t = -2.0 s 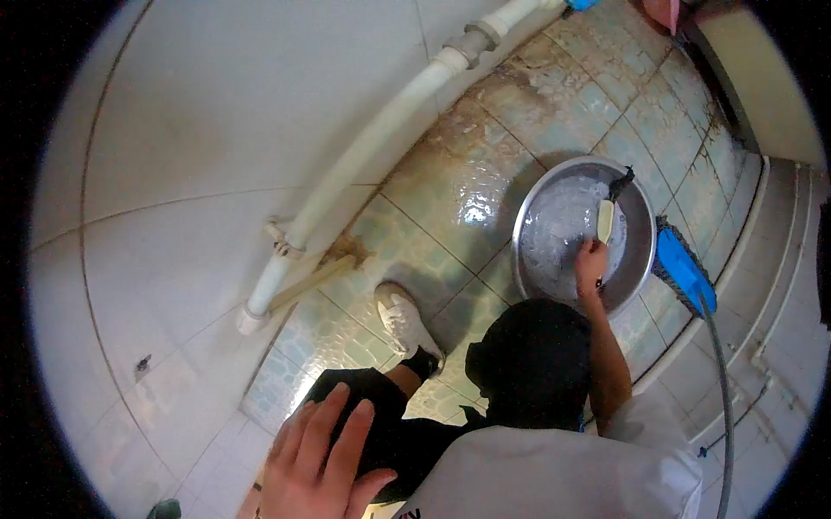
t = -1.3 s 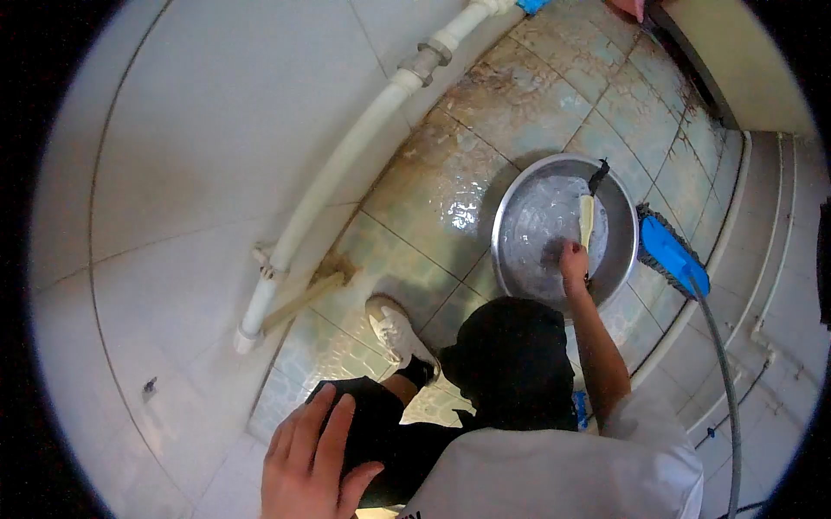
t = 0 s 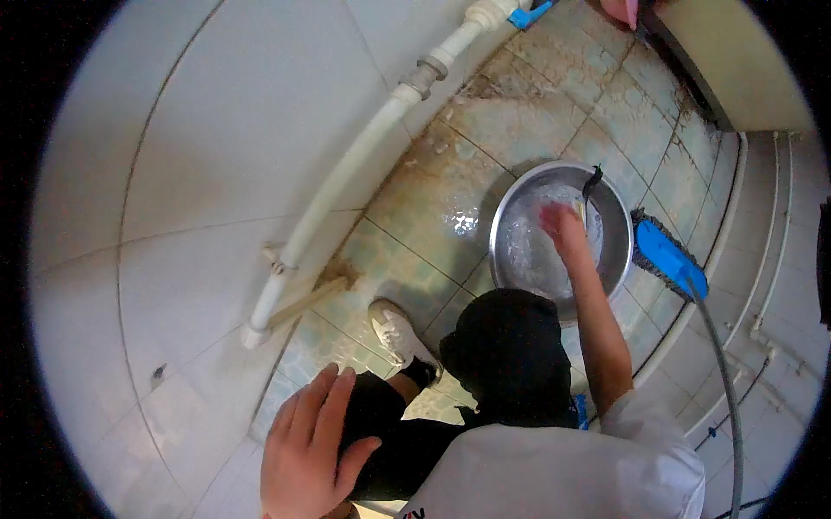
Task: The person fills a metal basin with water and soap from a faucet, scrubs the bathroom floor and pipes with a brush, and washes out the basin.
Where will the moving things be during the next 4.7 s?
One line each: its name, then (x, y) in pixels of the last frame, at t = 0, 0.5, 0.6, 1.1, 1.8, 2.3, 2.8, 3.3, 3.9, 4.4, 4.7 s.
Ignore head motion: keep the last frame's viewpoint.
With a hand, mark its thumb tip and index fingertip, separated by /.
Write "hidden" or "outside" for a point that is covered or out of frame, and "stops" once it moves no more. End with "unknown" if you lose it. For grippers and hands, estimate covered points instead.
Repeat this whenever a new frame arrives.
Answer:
cream scrub brush with black cord: (583, 211) (583, 211) (583, 211) (583, 211) (583, 211) (583, 211) (583, 211) (583, 211) (623, 228) (659, 310) (623, 307)
left hand: (366, 440)/(345, 378) (374, 429)/(349, 361) (373, 427)/(348, 359) (390, 409)/(365, 344) (394, 391)/(372, 330) (395, 393)/(375, 328) (387, 384)/(366, 320) (432, 348)/(428, 279) (523, 286)/(524, 230) (551, 227)/(544, 193) (523, 217)/(502, 208)
right hand: (559, 206)/(550, 206) (544, 168)/(530, 165) (554, 156)/(539, 154) (540, 217)/(535, 219) (562, 244)/(557, 248) (553, 94)/(524, 82) (546, 242)/(543, 248) (552, 199)/(557, 185) (610, 245)/(607, 241) (656, 327)/(655, 330) (618, 320)/(613, 325)

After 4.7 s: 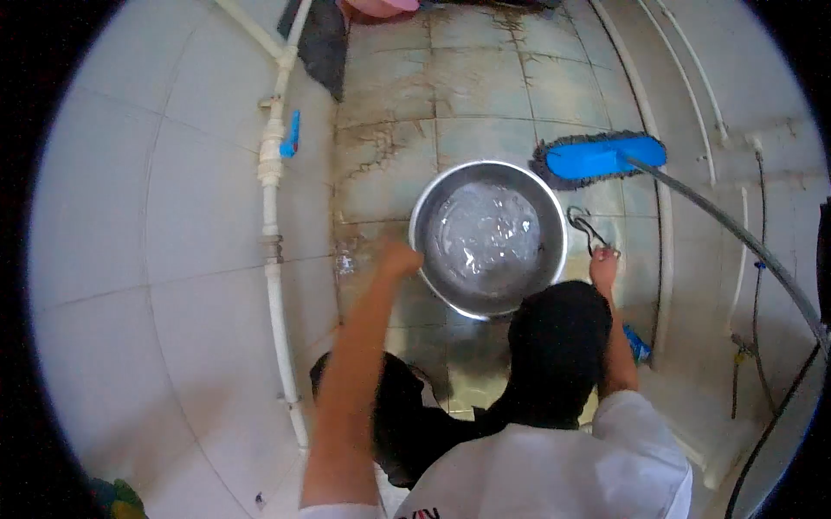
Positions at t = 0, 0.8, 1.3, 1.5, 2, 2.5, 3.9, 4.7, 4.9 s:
round metal basin: (488, 239) (471, 152) outside outside (530, 144) (598, 219) (467, 292) (482, 296) (482, 296)
cream scrub brush with black cord: (591, 234) (604, 269) stops
blue detergent bag: (635, 344) (635, 344) (635, 344) (635, 344) (635, 344) (635, 344) (635, 344) (613, 333) (582, 325)
left hand: (425, 254)/(410, 258) (272, 246)/(291, 236) (138, 236)/(143, 210) (302, 242)/(329, 201) (289, 330)/(299, 319) (332, 312)/(353, 302) (418, 351)/(422, 349) (526, 374)/(517, 345) (576, 363)/(576, 328)
right hand: (591, 250)/(594, 255) (649, 39)/(638, 53) unknown

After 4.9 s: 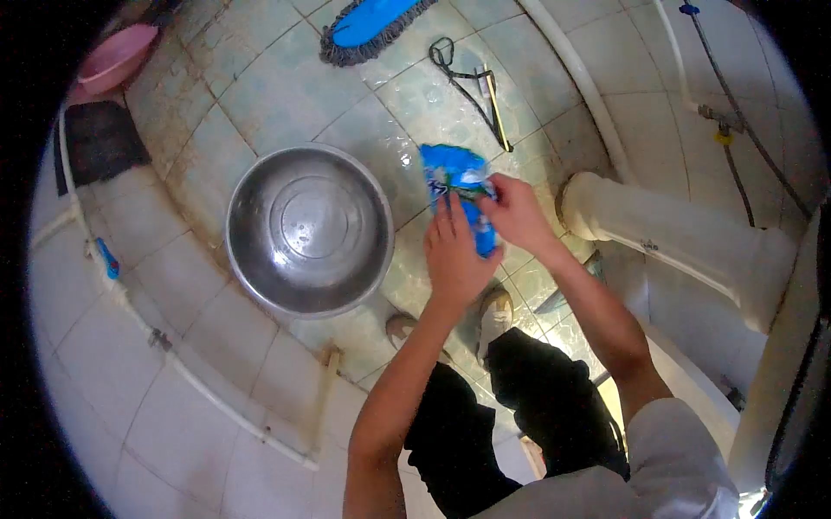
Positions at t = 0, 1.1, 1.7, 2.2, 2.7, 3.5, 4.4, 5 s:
cream scrub brush with black cord: (493, 104) (497, 145) (439, 450) (721, 410) (678, 385) stops
blue detergent bag: (461, 192) (228, 382) hidden hidden (749, 365) (704, 361) stops
door with floral panel and brass knob: (688, 383) (688, 383) (688, 383) (688, 383) (688, 383) (637, 504) (631, 493) (622, 424)
left hand: (483, 241)/(452, 201) (257, 390)/(260, 375) unknown
right hand: (487, 197)/(490, 185) (480, 173)/(479, 182) outside/(448, 514) (703, 462)/(697, 464) (689, 458)/(693, 442) (607, 473)/(612, 468) (563, 500)/(571, 490) (584, 427)/(575, 424)

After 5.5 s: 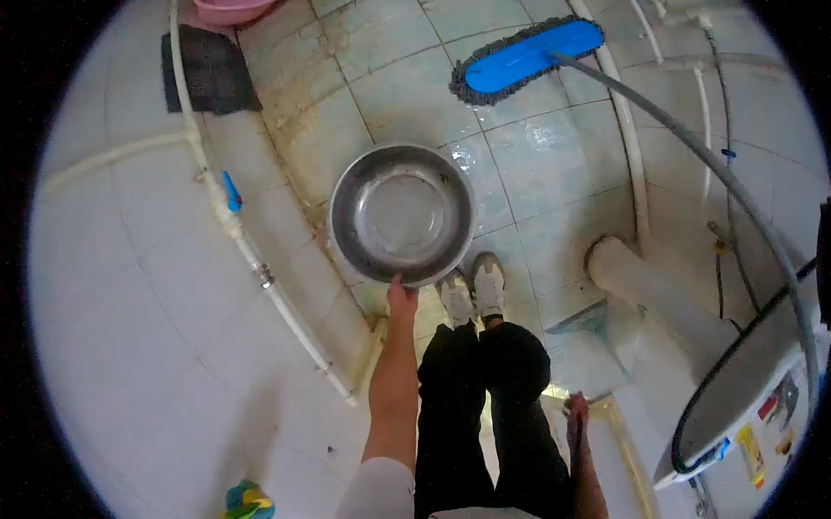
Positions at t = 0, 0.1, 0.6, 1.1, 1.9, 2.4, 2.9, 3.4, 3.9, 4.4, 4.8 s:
round metal basin: (401, 215) (399, 210) (143, 59) hidden hidden hidden hidden hidden hidden hidden hidden
left hand: (397, 272)/(401, 269) (393, 273)/(397, 272) (83, 390)/(111, 352) unknown
right hand: (580, 394)/(571, 396) (569, 378)/(563, 375) (301, 289)/(361, 193) unknown

